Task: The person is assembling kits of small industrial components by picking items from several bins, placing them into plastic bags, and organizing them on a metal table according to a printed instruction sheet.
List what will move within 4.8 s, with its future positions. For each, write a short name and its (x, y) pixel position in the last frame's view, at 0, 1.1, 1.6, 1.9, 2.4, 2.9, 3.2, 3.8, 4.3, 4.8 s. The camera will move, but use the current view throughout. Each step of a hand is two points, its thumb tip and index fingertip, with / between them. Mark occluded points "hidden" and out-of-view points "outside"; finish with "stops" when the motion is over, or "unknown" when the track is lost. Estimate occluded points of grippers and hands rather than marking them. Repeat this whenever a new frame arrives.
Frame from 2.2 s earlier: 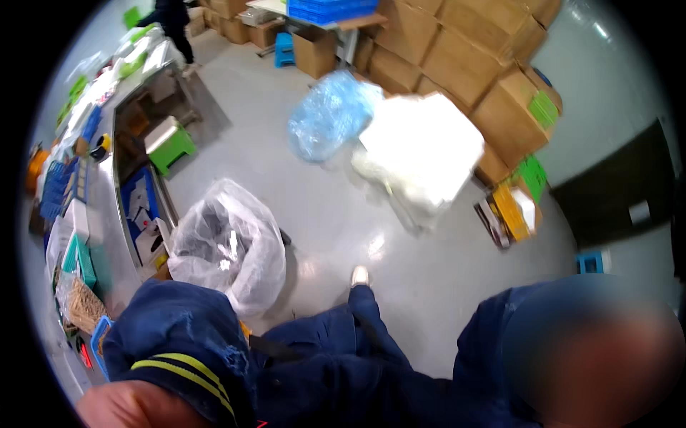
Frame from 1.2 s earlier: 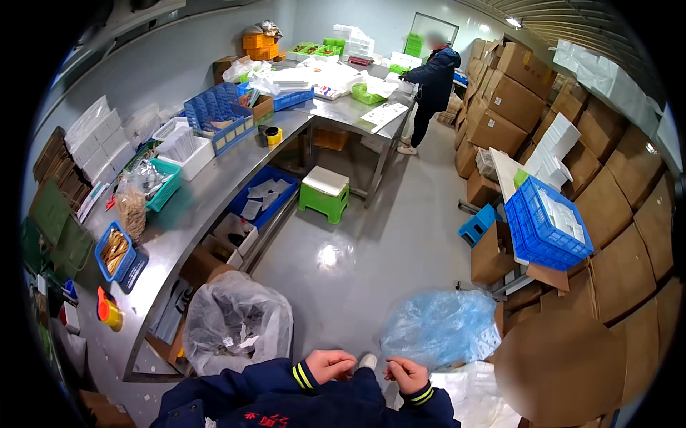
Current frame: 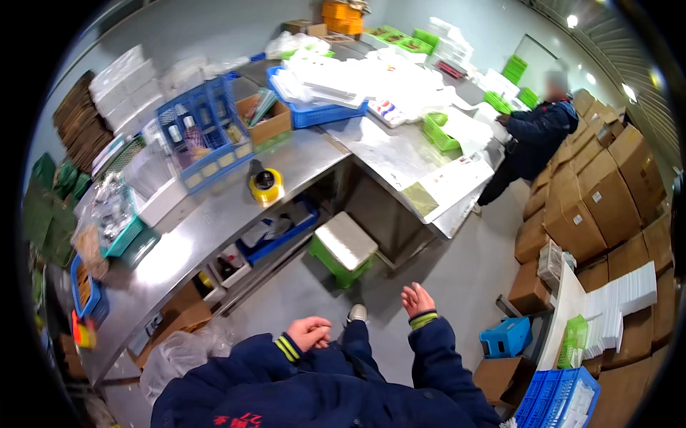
stack of long printed leaflets: (448, 185) (433, 210) (326, 226) (221, 254) (168, 285) stops
printed leaflet with green cover: hidden hidden hidden hidden hidden hidden (163, 273) (153, 261) (158, 275) (165, 285)
left hand: (325, 329)/(329, 327) (391, 246)/(389, 245) (246, 280)/(242, 270) (159, 326)/(154, 320) (122, 339)/(115, 338) (192, 264)/(181, 255) (221, 229)/(211, 230) (197, 233)/(200, 235) (191, 245)/(194, 252) (184, 274)/(186, 281)
right hand: (417, 285)/(412, 283) (424, 257)/(412, 262) (406, 224)/(398, 223) (293, 239)/(287, 232) (209, 261)/(210, 260) (239, 231)/(239, 220) (229, 235)/(226, 223) (198, 241)/(193, 230) (213, 224)/(213, 209) (187, 251)/(196, 252)

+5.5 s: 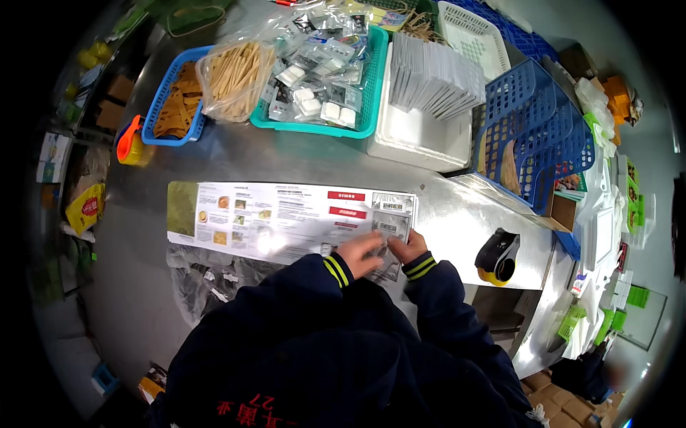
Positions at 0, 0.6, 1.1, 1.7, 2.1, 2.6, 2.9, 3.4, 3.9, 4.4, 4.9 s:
printed leaflet with green cover: (300, 233) (375, 273) (370, 266) (366, 224) (396, 244) (353, 277) (358, 233) (334, 227) (364, 273) (365, 261) (426, 184)
left hand: (377, 258)/(379, 231) (388, 258)/(380, 237) (388, 237)/(382, 191) (356, 210)/(345, 212) (372, 274)/(366, 256) (358, 247)/(336, 239) (330, 231)/(327, 218) (324, 196)/(327, 199) (352, 258)/(353, 225) (358, 235)/(351, 227) (389, 157)/(387, 147)
right hand: (388, 239)/(386, 225) (398, 219)/(386, 207) (392, 266)/(379, 253) (372, 258)/(385, 222) (433, 198)/(431, 205) (372, 265)/(351, 260) (417, 243)/(404, 231) (362, 254)/(374, 218) (367, 232)/(355, 236) (385, 260)/(379, 259) (451, 211)/(442, 204)

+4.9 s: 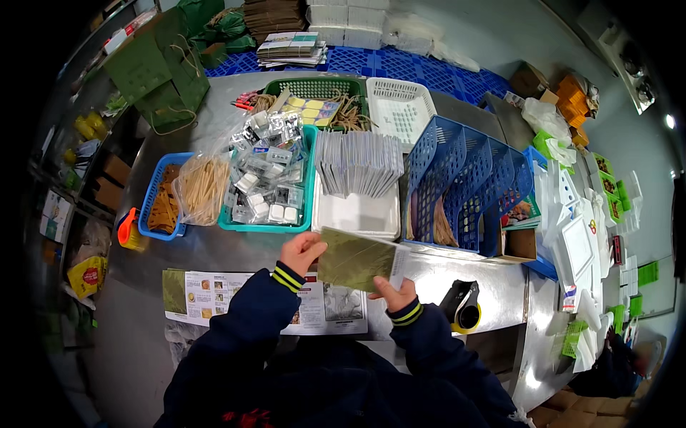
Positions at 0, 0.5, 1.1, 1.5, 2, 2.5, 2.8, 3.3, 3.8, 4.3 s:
printed leaflet with green cover: (359, 261) (382, 212) (342, 133) (340, 147) (332, 163) (323, 152) (333, 155) hidden hidden hidden
left hand: (324, 244)/(324, 235) (332, 177)/(328, 162) (359, 191)/(343, 168) (361, 191)/(347, 169) (374, 207)/(364, 187) (386, 205)/(383, 190) (373, 220)/(372, 203) (325, 319)/(328, 306) (305, 329)/(298, 308) (324, 345)/(325, 318)
right hand: (382, 280)/(377, 275) (392, 230)/(397, 231) (349, 141)/(359, 145) (349, 146)/(358, 149) (331, 157)/(336, 157) (322, 163)/(326, 162) (332, 160)/(343, 155) (333, 151)/(338, 154) (358, 269)/(360, 261) (367, 327)/(375, 311)

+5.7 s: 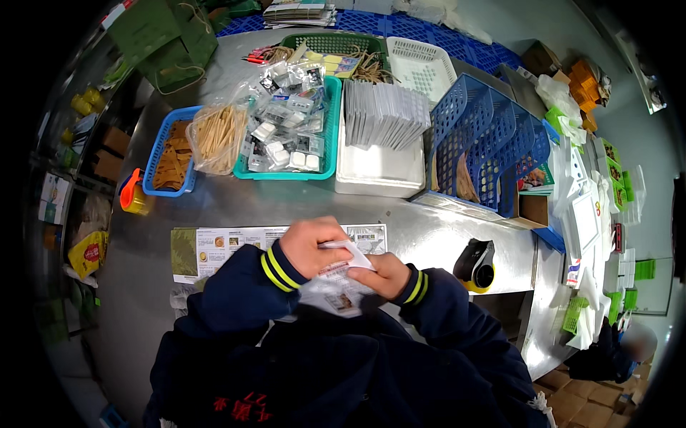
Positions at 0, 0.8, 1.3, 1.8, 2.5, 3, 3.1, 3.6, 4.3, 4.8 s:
printed leaflet with green cover: (337, 280) (325, 237) (334, 250) (340, 287) (327, 246) (327, 264) (339, 257) (343, 296) (349, 243) (424, 156)
left hand: (344, 256)/(345, 246) (314, 210)/(308, 212) (323, 238)/(320, 233) (336, 273)/(332, 244) (304, 214)/(312, 226) (321, 244)/(317, 242) (322, 266)/(324, 251) (331, 285)/(331, 257) (309, 203)/(313, 206) (310, 194)/(315, 191)
right hand: (357, 276)/(348, 271) (333, 271)/(327, 251) (360, 224)/(372, 225) (339, 265)/(317, 272) (360, 264)/(348, 245) (349, 238)/(356, 236) (369, 225)/(370, 232) (341, 272)/(317, 282) (373, 260)/(366, 251) (439, 180)/(442, 181)

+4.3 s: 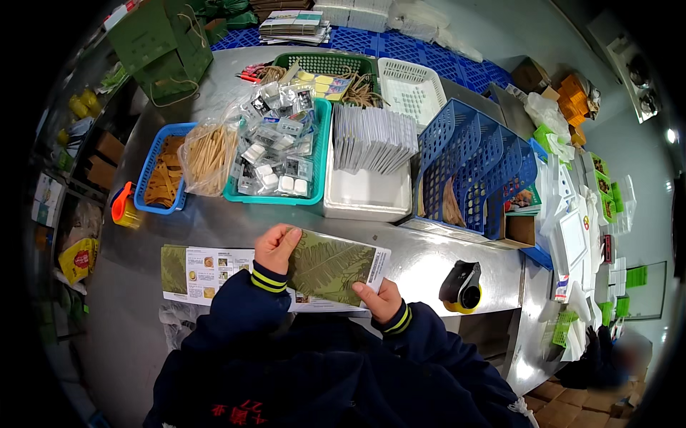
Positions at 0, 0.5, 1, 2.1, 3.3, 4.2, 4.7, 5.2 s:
printed leaflet with green cover: (337, 269) (411, 183) (401, 184) stops
printed leaflet with green cover: hidden (258, 263) (258, 263) (258, 263) (249, 276) (285, 330) (293, 291) (276, 290)
left hand: (297, 231)/(301, 233) (298, 220)/(303, 217) (319, 245)/(322, 241) (326, 314)/(319, 288) (326, 288)/(328, 279) (310, 321)/(305, 293) (283, 281)/(284, 273) (284, 261)/(281, 265)
right hand: (359, 287)/(353, 277) (426, 207)/(428, 207) (407, 190)/(422, 182) (366, 296)/(381, 272) (333, 291)/(351, 261) (300, 311)/(284, 294) (361, 283)/(352, 273) (311, 308)/(306, 287)

